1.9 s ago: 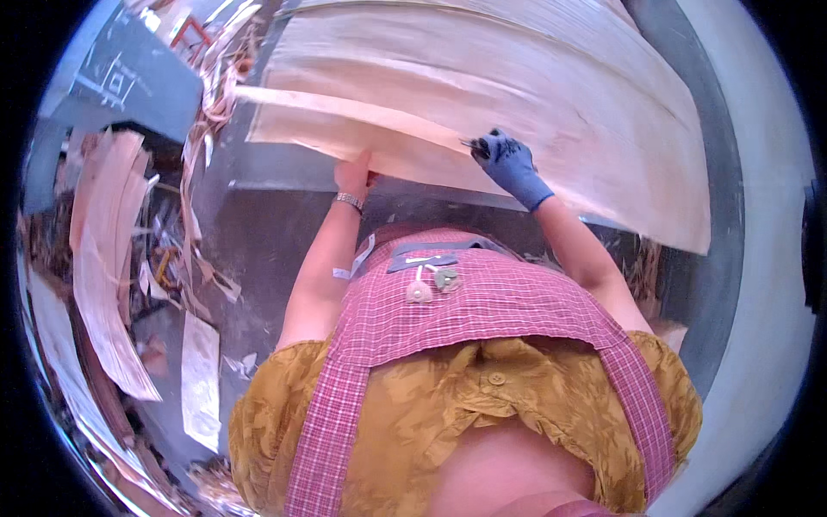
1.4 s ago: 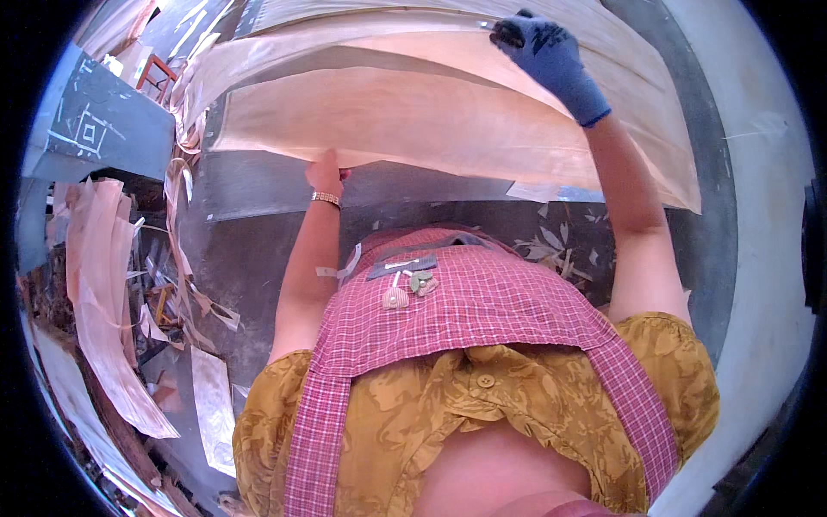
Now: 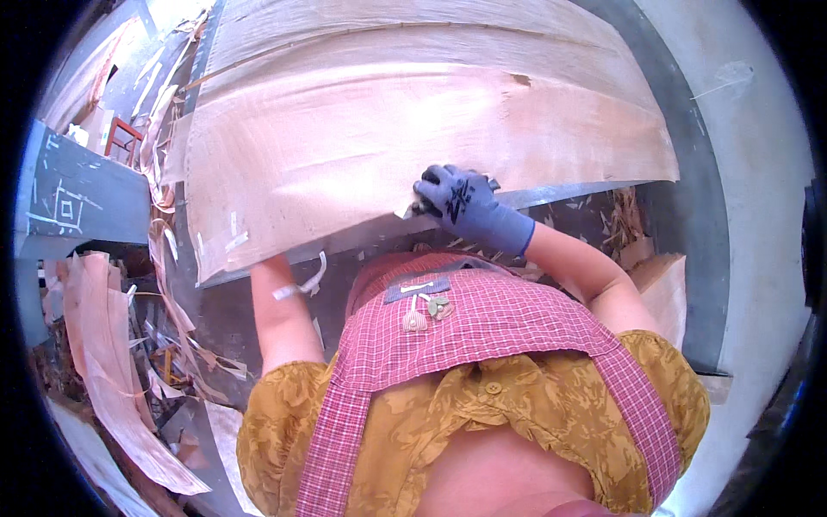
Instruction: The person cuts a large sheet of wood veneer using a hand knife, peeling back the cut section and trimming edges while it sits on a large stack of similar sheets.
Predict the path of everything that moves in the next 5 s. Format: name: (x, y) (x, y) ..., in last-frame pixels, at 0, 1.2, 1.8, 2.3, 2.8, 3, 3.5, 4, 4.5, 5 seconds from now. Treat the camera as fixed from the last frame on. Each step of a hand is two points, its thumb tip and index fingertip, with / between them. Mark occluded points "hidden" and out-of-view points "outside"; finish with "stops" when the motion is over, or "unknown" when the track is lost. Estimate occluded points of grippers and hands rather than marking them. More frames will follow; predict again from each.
small hand knife: (419, 207) (560, 197) (553, 200) (561, 210) (552, 169) (553, 174) (514, 147) (409, 163) (420, 171) (474, 175)
large veneer sheet: (420, 129) (477, 145) (471, 154) (469, 149) (473, 140) (476, 140) (480, 130) stops
long white tape strip: (305, 280) hidden hidden hidden hidden hidden (433, 272) (455, 281) (459, 262) (455, 262)
left hand: (253, 205)/(251, 200) (317, 255)/(323, 259) (323, 254)/(330, 261) (329, 262)/(334, 269) (323, 268)/(322, 278) (378, 217)/(359, 206) (435, 169)/(419, 141) (401, 164)/(389, 149) stops
right hand: (425, 207)/(427, 192) (553, 186)/(546, 192) (538, 192)/(560, 205) (557, 203)/(558, 207) (545, 174)/(561, 157) (544, 180)/(558, 162) (521, 156)/(519, 149) (423, 172)/(420, 163) (439, 181)/(434, 172) (487, 174)/(481, 170)

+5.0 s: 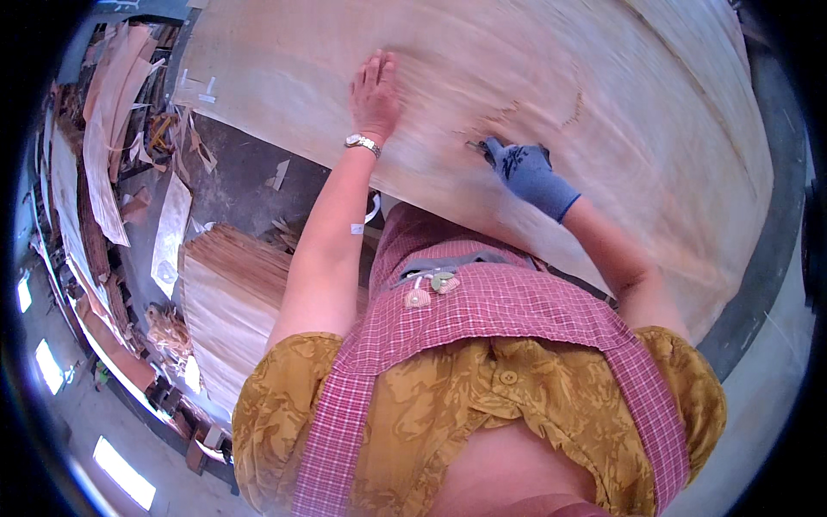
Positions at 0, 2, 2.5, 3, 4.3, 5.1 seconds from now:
small hand knife: (479, 147) (434, 61) (536, 50) (568, 74) (587, 161) (587, 131)
long white tape strip: (370, 215) (373, 229) (421, 203) (466, 197) (463, 219) (409, 257)
left hand: (390, 78)/(395, 54) (435, 75)/(421, 24) (511, 79)/(513, 35) (566, 98)/(555, 51) (579, 153)/(597, 125) (528, 141)/(537, 114)
right hand: (494, 158)/(494, 149) (448, 69)/(446, 58) (551, 54)/(547, 48) (582, 88)/(582, 82) (593, 182)/(596, 176) (577, 151)/(590, 140)

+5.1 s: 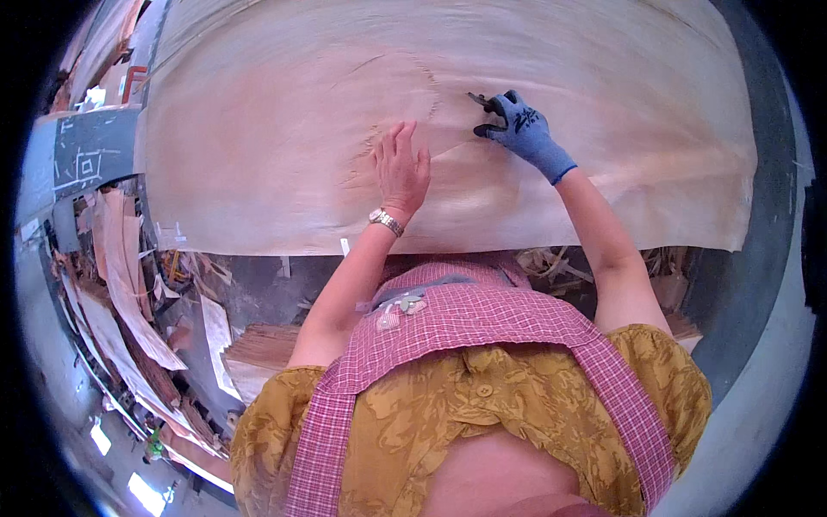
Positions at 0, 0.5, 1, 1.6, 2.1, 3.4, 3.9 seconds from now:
small hand knife: (482, 101) (485, 98) (497, 121) (404, 179) (318, 208) (393, 87) (471, 58)
oval cracked veneer piece: (398, 114) (397, 117) (355, 91) (278, 227) (256, 284) stops
long white tape strip: (362, 306) (357, 316) (340, 295) (322, 385) (321, 249) hidden (463, 120)
left hand: (423, 150)/(413, 122) (400, 158)/(380, 129) (283, 142)/(275, 127) (242, 254)/(228, 249) (251, 73)/(266, 65) (353, 135)/(342, 110) (440, 82)/(449, 56)
right hand: (482, 126)/(492, 107) (485, 116)/(495, 108) (481, 121)/(492, 110) (389, 187)/(398, 178) (328, 253)/(312, 233) (402, 95)/(411, 93) (454, 67)/(453, 75)

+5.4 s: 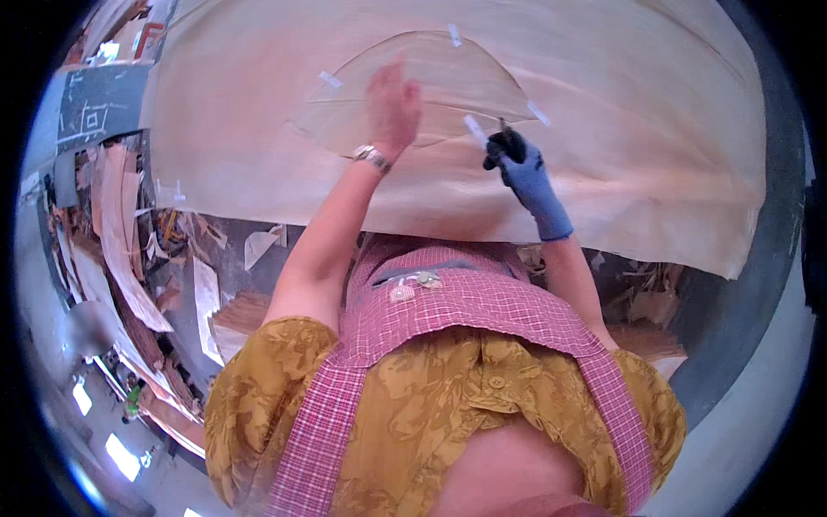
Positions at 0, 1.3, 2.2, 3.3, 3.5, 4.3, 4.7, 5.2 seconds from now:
small hand knife: (505, 132) (309, 129) (395, 172) (179, 222) (145, 174) (148, 24) outside outside
small white tape piece: (474, 128) hidden (431, 144) hidden hidden hidden hidden hidden
left hand: (416, 85)/(410, 56) (326, 164)/(294, 147) (225, 120)/(213, 99) (155, 161)/(152, 143) (141, 148)/(141, 134) (141, 63)/(145, 62) (152, 31)/(156, 31) outside
right hand: (494, 146)/(492, 148) (315, 139)/(322, 118) (374, 170)/(385, 182) (174, 221)/(178, 213) (141, 173)/(145, 172) (144, 25)/(150, 22) outside outside

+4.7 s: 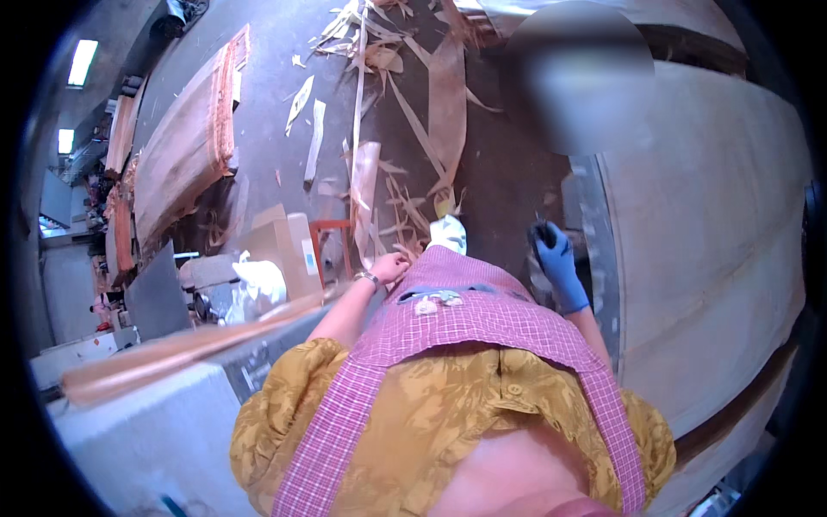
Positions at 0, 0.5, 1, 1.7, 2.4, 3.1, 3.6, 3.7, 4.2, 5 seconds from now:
small hand knife: (541, 229) (485, 152) (473, 153) (472, 172) (476, 165) (466, 162) (459, 119) (473, 125) (551, 224) (642, 246)
long ragged veneer strip: (447, 103) (447, 103) (447, 103) (447, 103) (447, 103) (446, 107) (432, 35) (447, 55) (546, 53) (720, 163)
left hand: (408, 266)/(405, 261) (387, 178)/(389, 182) (397, 196)/(389, 202) (378, 190)/(374, 194) (382, 183)/(379, 183) (387, 188)/(383, 188) (423, 124)/(423, 121) (449, 110)/(450, 118) (503, 28)/(523, 35) (665, 212)/(687, 212)
right hand: (533, 235)/(537, 229) (479, 160)/(484, 156) (472, 158)/(471, 157) (466, 169)/(468, 175) (471, 161)/(476, 166) (459, 163)/(465, 166) (471, 125)/(470, 112) (470, 139)/(469, 123) (541, 227)/(571, 212) (639, 227)/(635, 229)

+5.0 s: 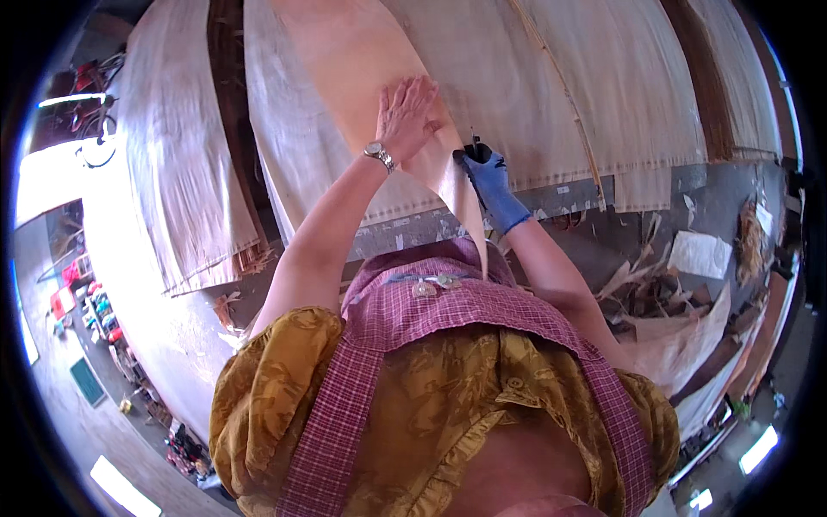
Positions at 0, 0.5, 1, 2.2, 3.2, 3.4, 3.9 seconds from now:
small hand knife: (477, 147) (466, 136) (433, 151) (484, 205) (448, 157) (471, 152) (469, 152)
long ragged veneer strip: (362, 65) (334, 70) (331, 86) (331, 86) (331, 86) (331, 86) (326, 70)
left hand: (436, 117)/(433, 83) (425, 119)/(434, 91) (426, 121)/(436, 100) (441, 141)/(433, 84) (430, 130)/(425, 76) (440, 135)/(443, 80) (403, 120)/(413, 117)
right hand: (455, 154)/(458, 155) (461, 149)/(472, 140) (429, 176)/(439, 164) (484, 222)/(497, 207) (437, 176)/(436, 176) (456, 166)/(455, 167) (454, 166)/(451, 165)

